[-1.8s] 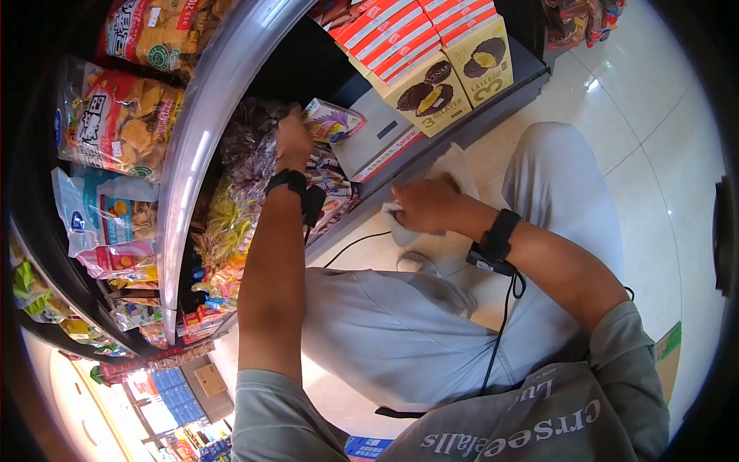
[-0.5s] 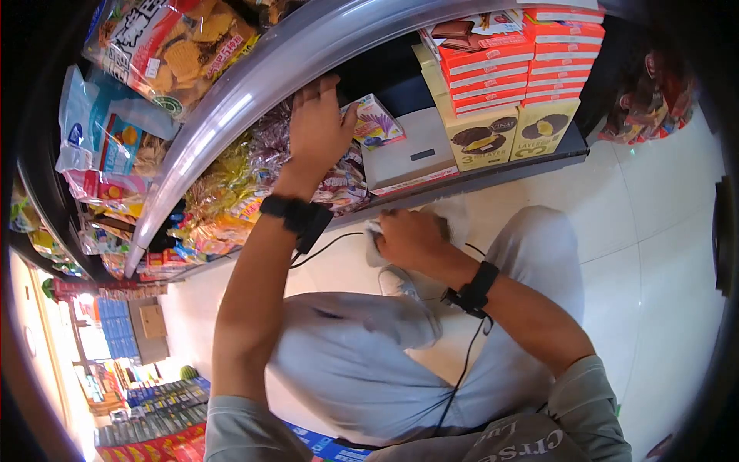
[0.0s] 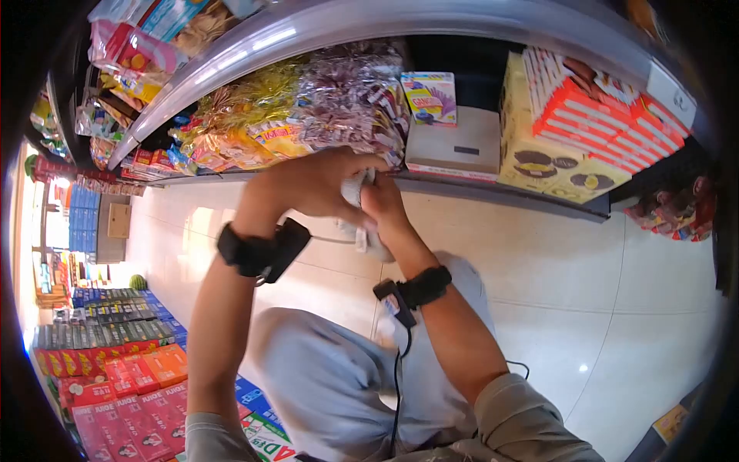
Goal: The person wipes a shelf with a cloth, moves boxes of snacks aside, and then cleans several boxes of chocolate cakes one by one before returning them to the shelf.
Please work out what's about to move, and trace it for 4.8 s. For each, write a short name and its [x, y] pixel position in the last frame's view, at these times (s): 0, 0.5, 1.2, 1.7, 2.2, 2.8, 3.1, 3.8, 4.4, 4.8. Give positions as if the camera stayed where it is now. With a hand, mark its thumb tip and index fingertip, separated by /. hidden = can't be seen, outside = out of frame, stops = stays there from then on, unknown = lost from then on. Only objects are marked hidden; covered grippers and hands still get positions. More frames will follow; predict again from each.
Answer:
grey-white cleaning cloth: [364, 214] [342, 221] [344, 243] [354, 226] [347, 221] [334, 211] stops
stack of red-and-white chocolate stick boxes: [568, 90] [568, 90] [568, 90] [568, 90] [568, 90] [568, 90] [579, 111] [584, 109] [490, 117] [463, 164]
left hand: [359, 225]/[384, 165] [335, 196]/[349, 162] [335, 243]/[338, 228] [356, 237]/[349, 219] [351, 212]/[347, 201] [521, 46]/[523, 42] [529, 45]/[532, 31] [536, 37]/[529, 25] [454, 62]/[452, 65] [453, 154]/[434, 92]
right hand: [357, 175]/[354, 174] [376, 163]/[365, 166] [417, 217]/[427, 215] [550, 205]/[574, 212] [622, 141]/[636, 191] [616, 135]/[624, 151] [617, 104]/[591, 142] [627, 102]/[576, 142] [512, 150]/[491, 168] [467, 178]/[501, 140]

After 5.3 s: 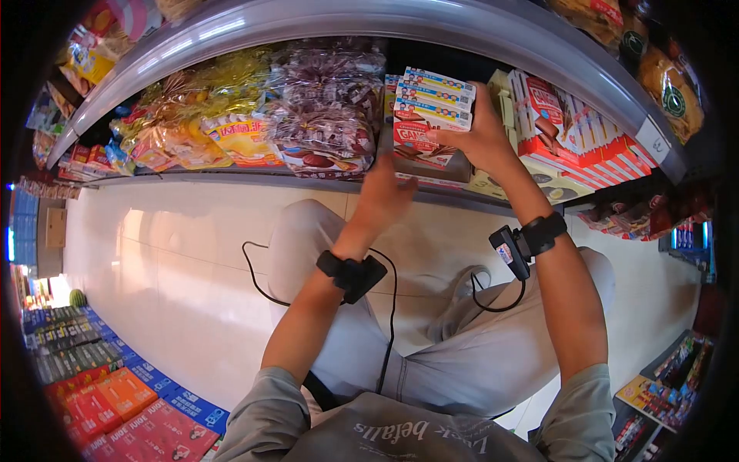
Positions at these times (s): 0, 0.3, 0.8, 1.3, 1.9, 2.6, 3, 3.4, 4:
stack of red-and-white chocolate stick boxes: [431, 121] [417, 129] [423, 132] [410, 124] [411, 119] [413, 117] [413, 117] [407, 115] [416, 98]
left hand: [411, 180]/[402, 151] [411, 196]/[405, 163] [409, 203]/[409, 175] [399, 194]/[405, 175] [401, 196]/[405, 176] [402, 196]/[407, 176] [404, 196]/[406, 173] [406, 197]/[405, 173] [405, 188]/[402, 160]
right hand: [431, 134]/[457, 91] [418, 145]/[437, 103] [422, 168]/[435, 143] [410, 153]/[429, 133] [406, 156]/[434, 121] [406, 149]/[434, 118] [403, 151]/[423, 119] [405, 147]/[405, 128] [433, 153]/[441, 145]

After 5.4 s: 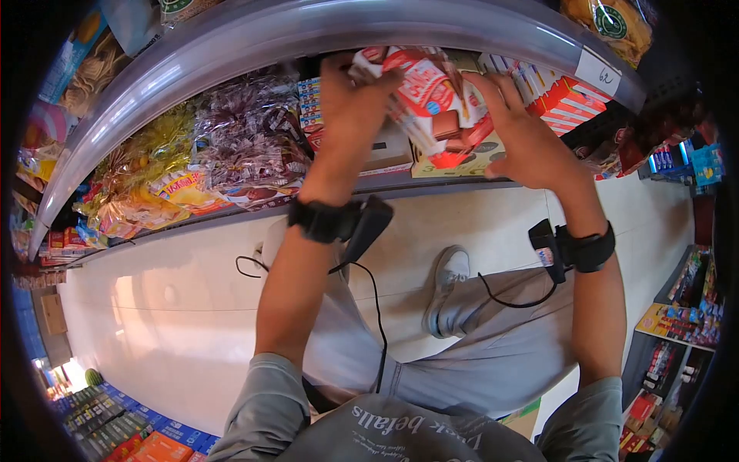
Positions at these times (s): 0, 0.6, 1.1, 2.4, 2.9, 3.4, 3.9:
stack of red-and-white chocolate stick boxes: [425, 102] [354, 137] [341, 142] [339, 140] stops
left hand: [400, 78]/[360, 53] [336, 159]/[327, 110] [319, 160]/[322, 120] [366, 205]/[371, 173] [375, 203]/[376, 170] [370, 180]/[377, 171] [407, 181]/[412, 174]
right hand: [491, 150]/[475, 76] [375, 148]/[382, 106] [367, 151]/[368, 117] [363, 111]/[342, 120] [353, 120]/[341, 121] [366, 136]/[363, 136] [581, 146]/[588, 176]

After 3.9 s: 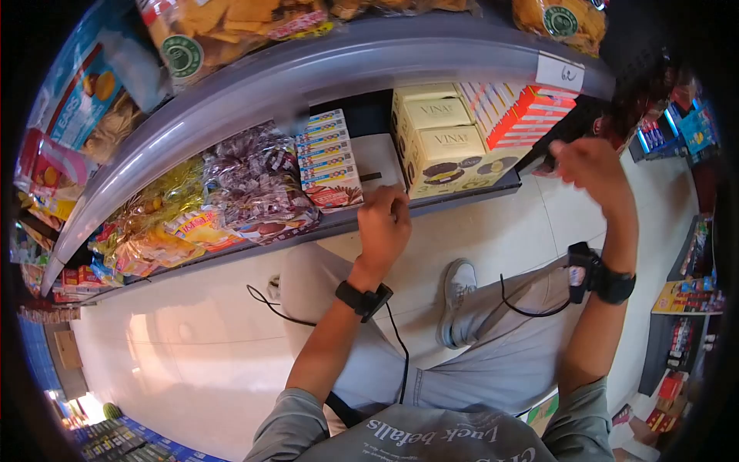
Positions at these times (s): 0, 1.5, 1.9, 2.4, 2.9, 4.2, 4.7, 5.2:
stack of purple-and-yellow blueberry stick boxes: [533, 102] [513, 95] [505, 93] [425, 115] [397, 184] [379, 163] [382, 164] [386, 164]
left hand: [400, 204]/[404, 197] [507, 90]/[491, 70] [508, 74]/[494, 59] [392, 78]/[408, 76] [384, 221]/[372, 174] [357, 194]/[349, 149] [361, 179]/[361, 129] [361, 163]/[364, 128]
right hand: [553, 146]/[566, 172] [540, 106]/[537, 85] [518, 116]/[526, 85] [490, 130]/[505, 75] [419, 184]/[405, 117] [384, 165]/[367, 120] [393, 170]/[371, 128] [394, 161]/[373, 126]

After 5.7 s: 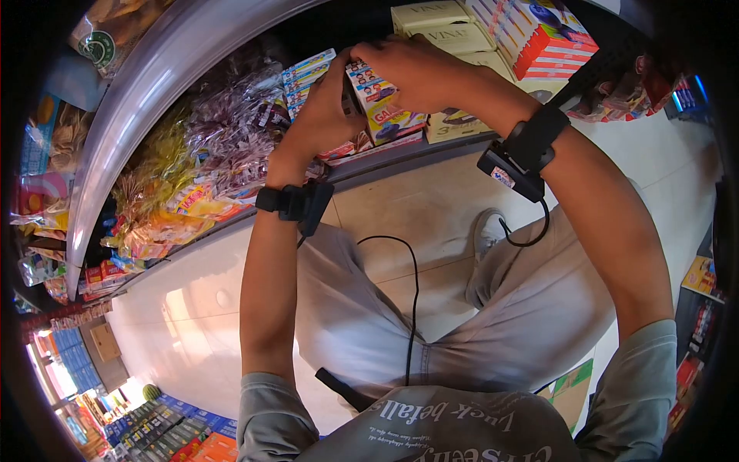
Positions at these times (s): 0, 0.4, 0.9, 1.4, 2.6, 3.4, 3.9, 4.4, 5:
left hand: [370, 116]/[353, 56] [383, 105]/[352, 46] [364, 110]/[350, 50] [357, 95]/[354, 66] [359, 84]/[358, 61] [361, 85]/[354, 58] [350, 82]/[352, 60] [359, 77]/[355, 61] [364, 87]/[354, 62]
right hand: [393, 98]/[362, 57] [385, 90]/[356, 46] [392, 80]/[365, 51] [398, 81]/[385, 50] [387, 103]/[371, 74] [385, 98]/[376, 94] [378, 108]/[376, 99] [373, 117]/[376, 102] [382, 65]/[370, 51]

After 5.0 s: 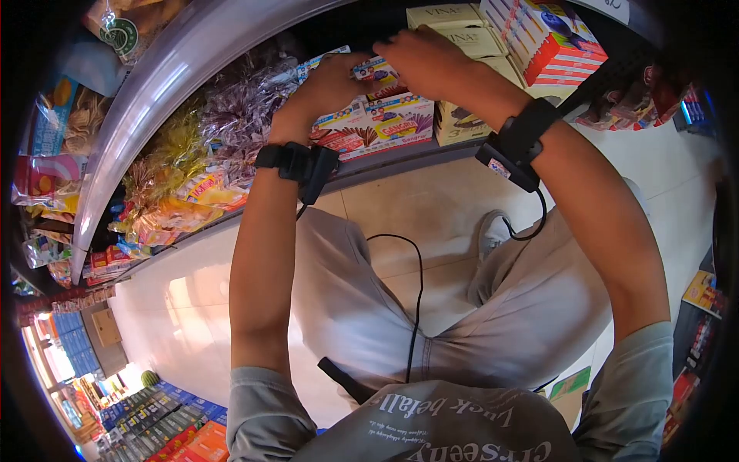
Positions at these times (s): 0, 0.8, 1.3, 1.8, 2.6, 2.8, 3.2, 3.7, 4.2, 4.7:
stack of purple-and-yellow blueberry stick boxes: [393, 98] [390, 98] [391, 101] [389, 77] stops
left hand: [377, 85]/[368, 60] [345, 75]/[362, 63] [365, 71]/[372, 56] [364, 56]/[362, 42] [371, 58]/[364, 35] [371, 57]/[362, 36] [378, 55]/[370, 37] [362, 55]/[356, 34] [363, 55]/[357, 36] [370, 55]/[362, 36]
right hand: [396, 64]/[384, 50] [397, 79]/[389, 58] [396, 101]/[386, 79] [382, 134]/[383, 79] [386, 132]/[386, 86] [385, 133]/[385, 87] [387, 135]/[386, 91] [383, 133]/[382, 88] [386, 133]/[385, 90] [391, 122]/[383, 87]

